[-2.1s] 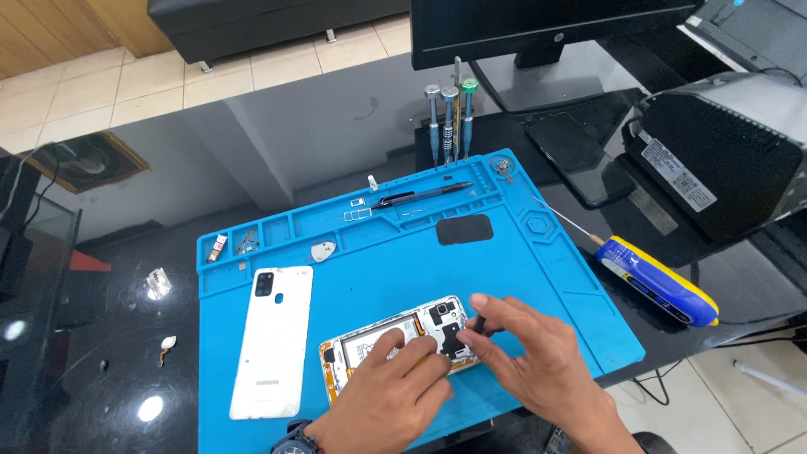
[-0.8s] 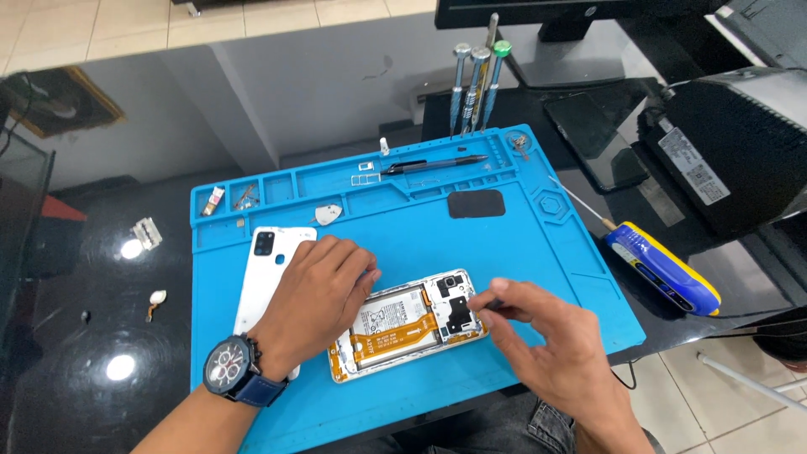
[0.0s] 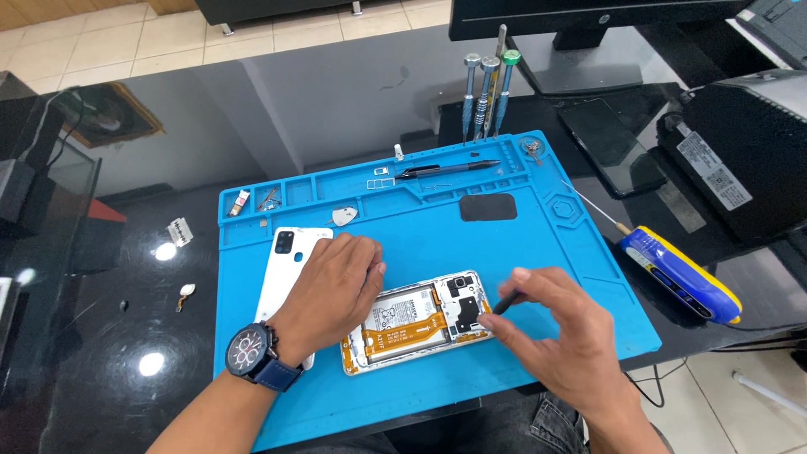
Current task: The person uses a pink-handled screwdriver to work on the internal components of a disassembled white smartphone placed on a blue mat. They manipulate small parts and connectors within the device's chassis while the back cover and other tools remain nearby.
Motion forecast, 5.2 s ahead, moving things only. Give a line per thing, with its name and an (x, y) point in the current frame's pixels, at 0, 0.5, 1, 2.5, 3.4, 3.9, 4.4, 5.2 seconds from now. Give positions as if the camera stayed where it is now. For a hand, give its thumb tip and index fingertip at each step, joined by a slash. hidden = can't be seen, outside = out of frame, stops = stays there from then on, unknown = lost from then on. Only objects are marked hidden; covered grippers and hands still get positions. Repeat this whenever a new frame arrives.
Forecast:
left hand: (384, 270)/(378, 272) (386, 272)/(383, 273) (388, 278)/(381, 273) (391, 277)/(387, 271) (387, 276)/(387, 275) (389, 277)/(387, 276) (390, 279)/(387, 276) (392, 284)/(387, 278)
right hand: (490, 325)/(521, 273) (499, 324)/(517, 268) (498, 316)/(526, 268) (498, 313)/(518, 265) (502, 312)/(529, 262) (497, 314)/(525, 264) (494, 318)/(523, 273) (500, 320)/(516, 258)

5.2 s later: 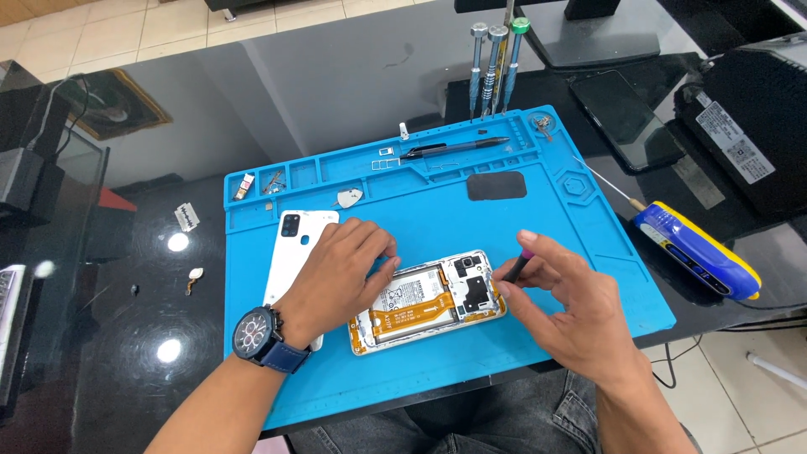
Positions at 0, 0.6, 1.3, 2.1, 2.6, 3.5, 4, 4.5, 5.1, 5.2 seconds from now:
right hand: (508, 299)/(524, 235) (497, 304)/(527, 244) (507, 298)/(534, 232) (509, 298)/(540, 233) (508, 300)/(533, 238) (508, 298)/(527, 237) (511, 294)/(537, 251) (504, 300)/(529, 247) (516, 292)/(547, 237) (514, 294)/(539, 240)

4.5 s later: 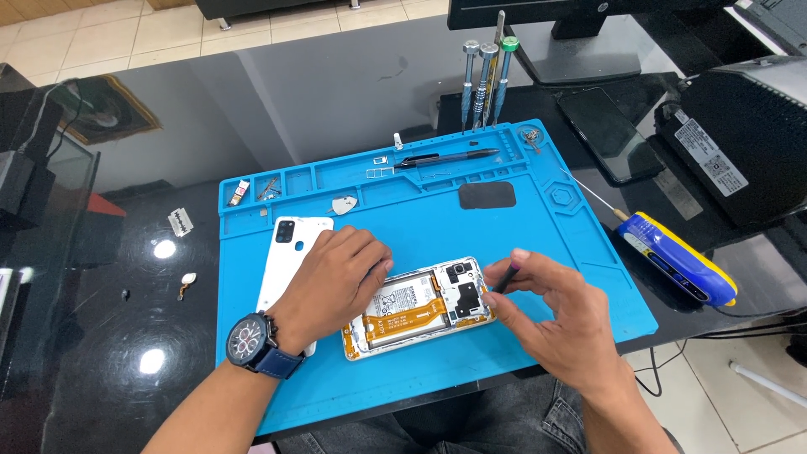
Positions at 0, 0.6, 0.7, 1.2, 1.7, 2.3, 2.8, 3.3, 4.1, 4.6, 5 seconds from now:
right hand: (495, 305)/(519, 254) (507, 297)/(535, 244) (504, 300)/(528, 247) (505, 300)/(528, 250) (490, 306)/(514, 271) (503, 306)/(519, 255) (496, 308)/(514, 260) (492, 309)/(514, 255) (492, 306)/(516, 251) (500, 300)/(523, 242) (504, 299)/(528, 239)

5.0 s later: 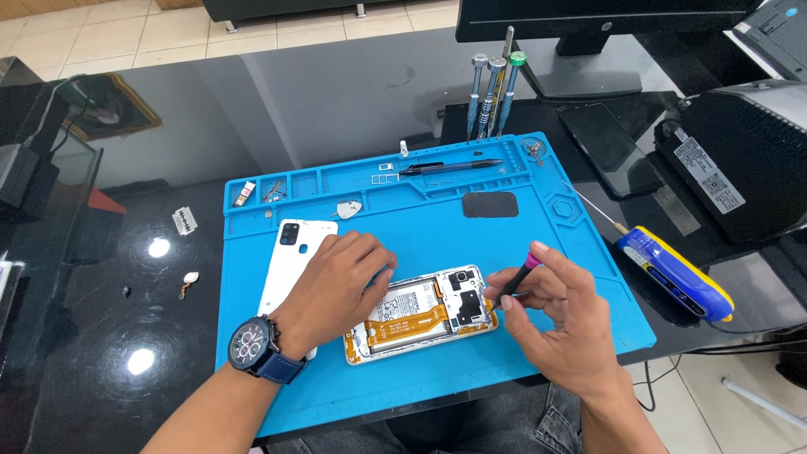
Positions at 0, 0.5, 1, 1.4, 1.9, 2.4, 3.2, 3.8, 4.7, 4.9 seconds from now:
right hand: (507, 308)/(533, 249) (508, 305)/(535, 248) (508, 306)/(535, 253) (505, 315)/(529, 264) (505, 311)/(522, 261) (496, 314)/(522, 259) (505, 312)/(527, 255) (501, 315)/(526, 255) (508, 307)/(532, 248) (507, 308)/(530, 248)

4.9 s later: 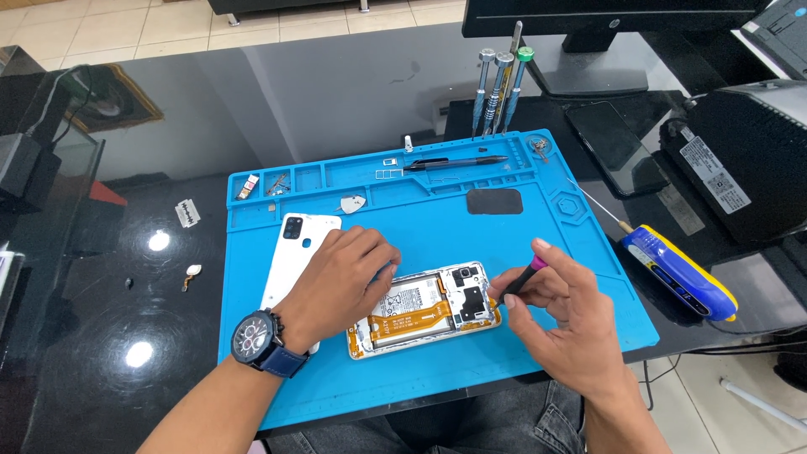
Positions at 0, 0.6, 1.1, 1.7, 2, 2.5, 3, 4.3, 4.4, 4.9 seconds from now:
black screwdriver with pink cap: (520, 281) (531, 284) (566, 310) (570, 308) (557, 313) (553, 309) (515, 292) (506, 287) stops
left hand: (397, 271)/(398, 263) (397, 270)/(398, 263) (408, 256)/(403, 237) (525, 208)/(528, 184) (506, 188)/(514, 182) (487, 194)/(488, 175) (413, 247)/(407, 227) (392, 359)/(393, 282) stops
right hand: (511, 305)/(536, 245) (522, 306)/(555, 248) (554, 315)/(584, 320) (556, 317)/(611, 302) (542, 326)/(593, 307) (541, 326)/(585, 296) (500, 307)/(519, 268) (511, 303)/(510, 259) (496, 314)/(510, 258) (514, 311)/(519, 260)

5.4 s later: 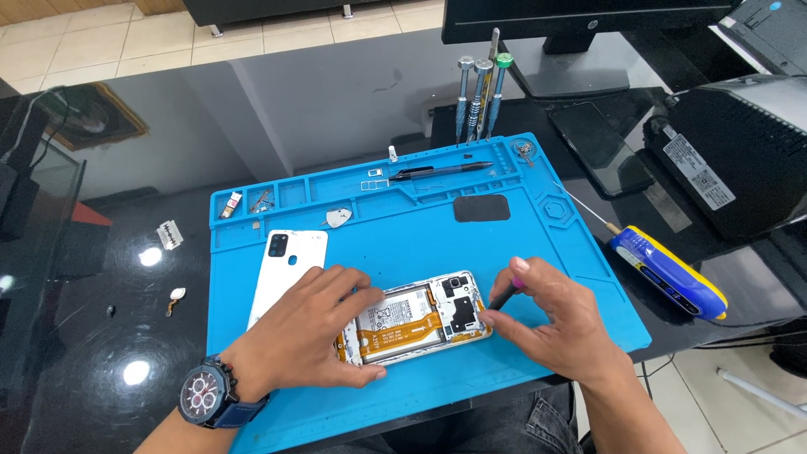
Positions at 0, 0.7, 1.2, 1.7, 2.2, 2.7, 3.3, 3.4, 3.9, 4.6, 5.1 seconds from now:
right hand: (488, 320)/(515, 265) (495, 317)/(508, 269) (490, 313)/(504, 277) (487, 318)/(501, 278) (498, 317)/(503, 276) (491, 313)/(503, 273) (491, 315)/(506, 273) (491, 315)/(506, 273) (490, 319)/(501, 281) (500, 318)/(509, 265) (486, 320)/(501, 270)

